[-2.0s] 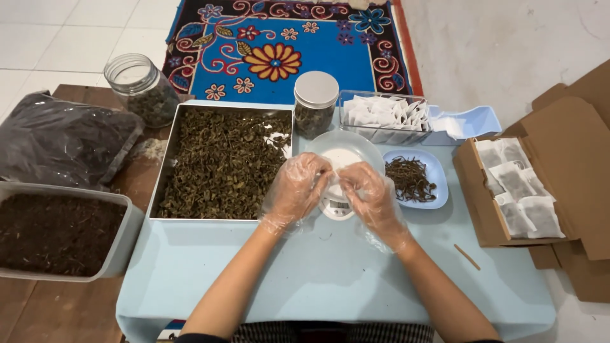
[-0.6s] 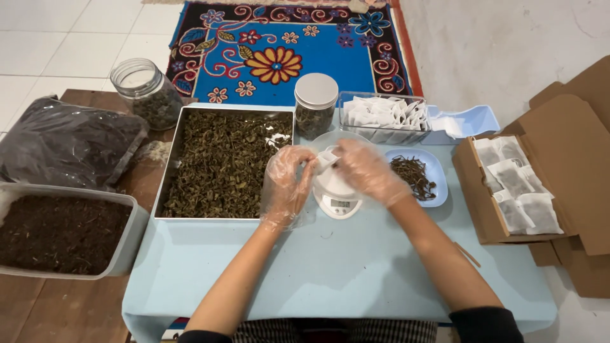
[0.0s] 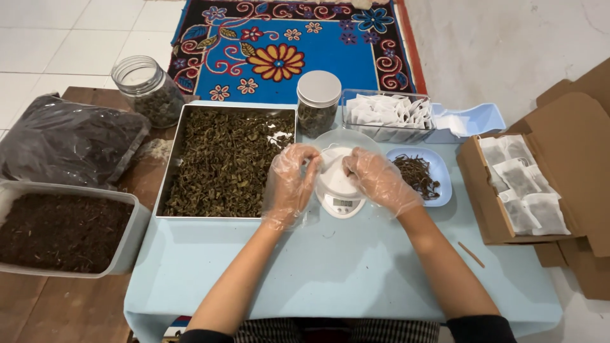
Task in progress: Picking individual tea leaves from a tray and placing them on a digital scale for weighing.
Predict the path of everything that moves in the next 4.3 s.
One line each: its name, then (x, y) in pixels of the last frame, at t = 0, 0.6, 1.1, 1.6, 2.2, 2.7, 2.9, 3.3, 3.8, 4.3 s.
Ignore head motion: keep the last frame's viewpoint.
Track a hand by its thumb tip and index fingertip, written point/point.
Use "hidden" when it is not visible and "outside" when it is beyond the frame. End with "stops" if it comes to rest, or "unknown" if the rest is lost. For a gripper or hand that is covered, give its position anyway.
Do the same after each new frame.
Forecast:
small dark tea leaf piece: hidden (349, 144) (334, 155) (333, 155) hidden hidden hidden hidden hidden hidden
right hand: (351, 179)/(350, 175) (348, 149)/(347, 137) (336, 159)/(332, 151) (337, 154)/(332, 147) (322, 161)/(321, 153) (326, 151)/(331, 152) (327, 155)/(332, 149) (321, 167)/(322, 160) (330, 164)/(327, 161) (331, 160)/(329, 158)

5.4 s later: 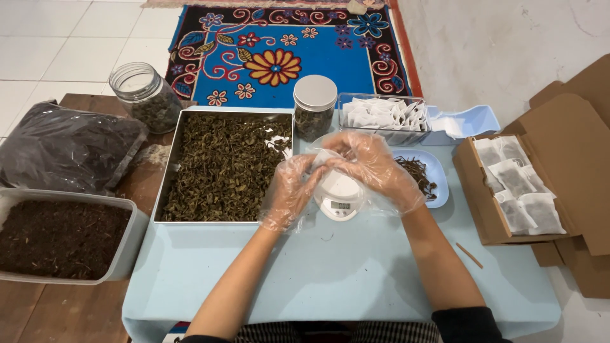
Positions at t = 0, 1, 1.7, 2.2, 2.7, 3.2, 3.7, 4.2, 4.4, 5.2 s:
white tea bag: (325, 157) (368, 109) (356, 111) (358, 112) (351, 112) (347, 117) (346, 118) hidden hidden hidden
left hand: (329, 166)/(327, 160) (318, 162)/(316, 146) (317, 162)/(316, 146) stops
right hand: (320, 164)/(322, 151) (374, 111)/(375, 101) (369, 115)/(364, 112) (376, 115)/(378, 116) (357, 117)/(366, 113) (359, 106)/(357, 107) (352, 107)/(354, 108) (349, 116)/(349, 108) (358, 105)/(357, 102) (351, 110)/(348, 108)

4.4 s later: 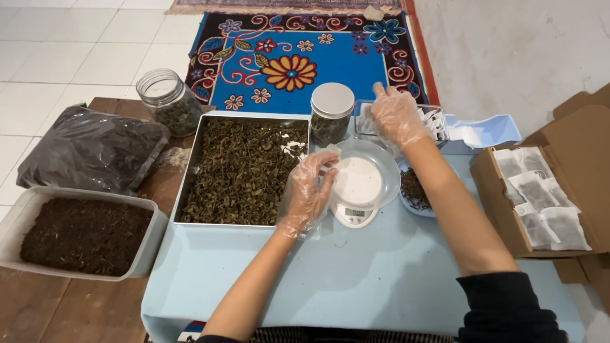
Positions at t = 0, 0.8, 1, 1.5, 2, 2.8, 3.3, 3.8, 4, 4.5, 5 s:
left hand: (334, 169)/(336, 156) (335, 170)/(337, 157) (334, 171)/(336, 158) (336, 170)/(337, 158) (335, 172)/(338, 158) (356, 195)/(357, 190) (363, 190)/(369, 182) (358, 191)/(365, 177) (356, 190)/(364, 178) (358, 193)/(360, 183) (359, 202)/(361, 195)
right hand: (377, 112)/(376, 109) (370, 117)/(366, 115) (373, 116)/(373, 114) (373, 123)/(363, 120) (374, 117)/(362, 118) (330, 141)/(318, 144) (271, 177)/(271, 183) (257, 188)/(241, 185) (256, 189)/(247, 188) (253, 173)/(253, 180) (308, 145)/(302, 134)

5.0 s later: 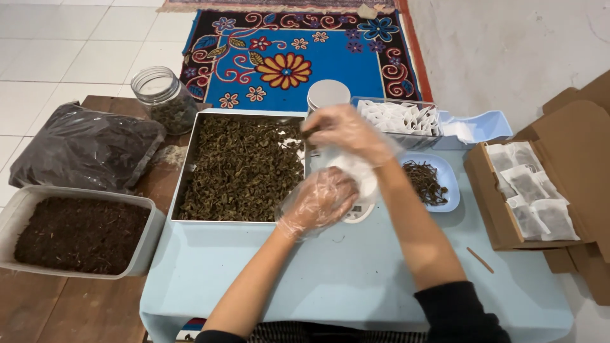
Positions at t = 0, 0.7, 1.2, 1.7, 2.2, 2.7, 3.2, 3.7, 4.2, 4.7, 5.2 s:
pinch of dried tea leaves: (309, 141) (354, 169) stops
left hand: (357, 197)/(358, 190) (329, 161)/(329, 161) stops
right hand: (306, 141)/(300, 130) (352, 164)/(346, 155) (369, 173)/(378, 172) (366, 168)/(377, 174) (392, 161)/(402, 168) (386, 152)/(372, 151) (366, 153)/(360, 160) (368, 156)/(368, 157) (346, 183)/(342, 177) (381, 148)/(384, 149) (362, 159)/(370, 156)

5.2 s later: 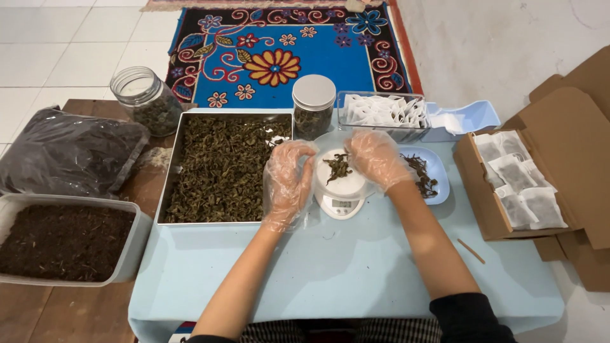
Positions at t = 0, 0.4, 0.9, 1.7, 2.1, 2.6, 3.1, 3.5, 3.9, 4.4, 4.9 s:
right hand: (350, 155)/(358, 151) (351, 162)/(360, 160) (410, 146)/(414, 149) (355, 159)/(357, 163) (366, 144)/(361, 138) (364, 146)/(358, 136) (407, 124)/(401, 121) (481, 123)/(474, 122) (472, 127)/(467, 128) (458, 115)/(465, 123) (455, 127)/(457, 122)

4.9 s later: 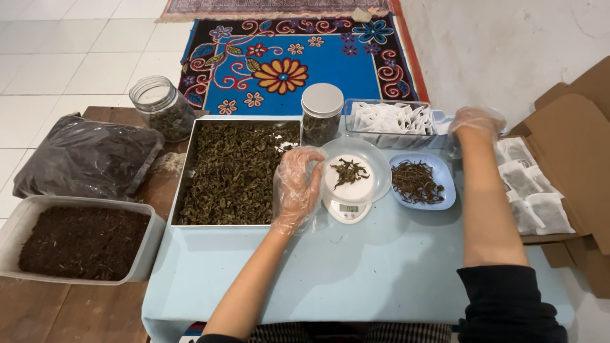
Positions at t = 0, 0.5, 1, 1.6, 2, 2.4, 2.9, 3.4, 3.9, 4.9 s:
white tea bag: hidden hidden hidden (447, 123) (452, 122) (463, 122) (368, 147) (353, 172) (355, 173) (349, 188)
left hand: (318, 161)/(320, 159) (318, 160)/(320, 158) (318, 161)/(320, 160) (317, 162)/(320, 161) (319, 162)/(321, 160) (320, 163)/(321, 159) (328, 164)/(325, 160) (340, 173)/(335, 168) (341, 171)/(336, 170) (350, 182)/(349, 180)
right hand: (460, 133)/(462, 128) (455, 133)/(460, 121) (447, 148)/(458, 123) (468, 119)/(471, 114) (472, 122)/(468, 120) (491, 104)/(488, 102) (385, 151)/(388, 146) (369, 174)/(373, 168) (371, 176)/(379, 169) (353, 194)/(354, 183)

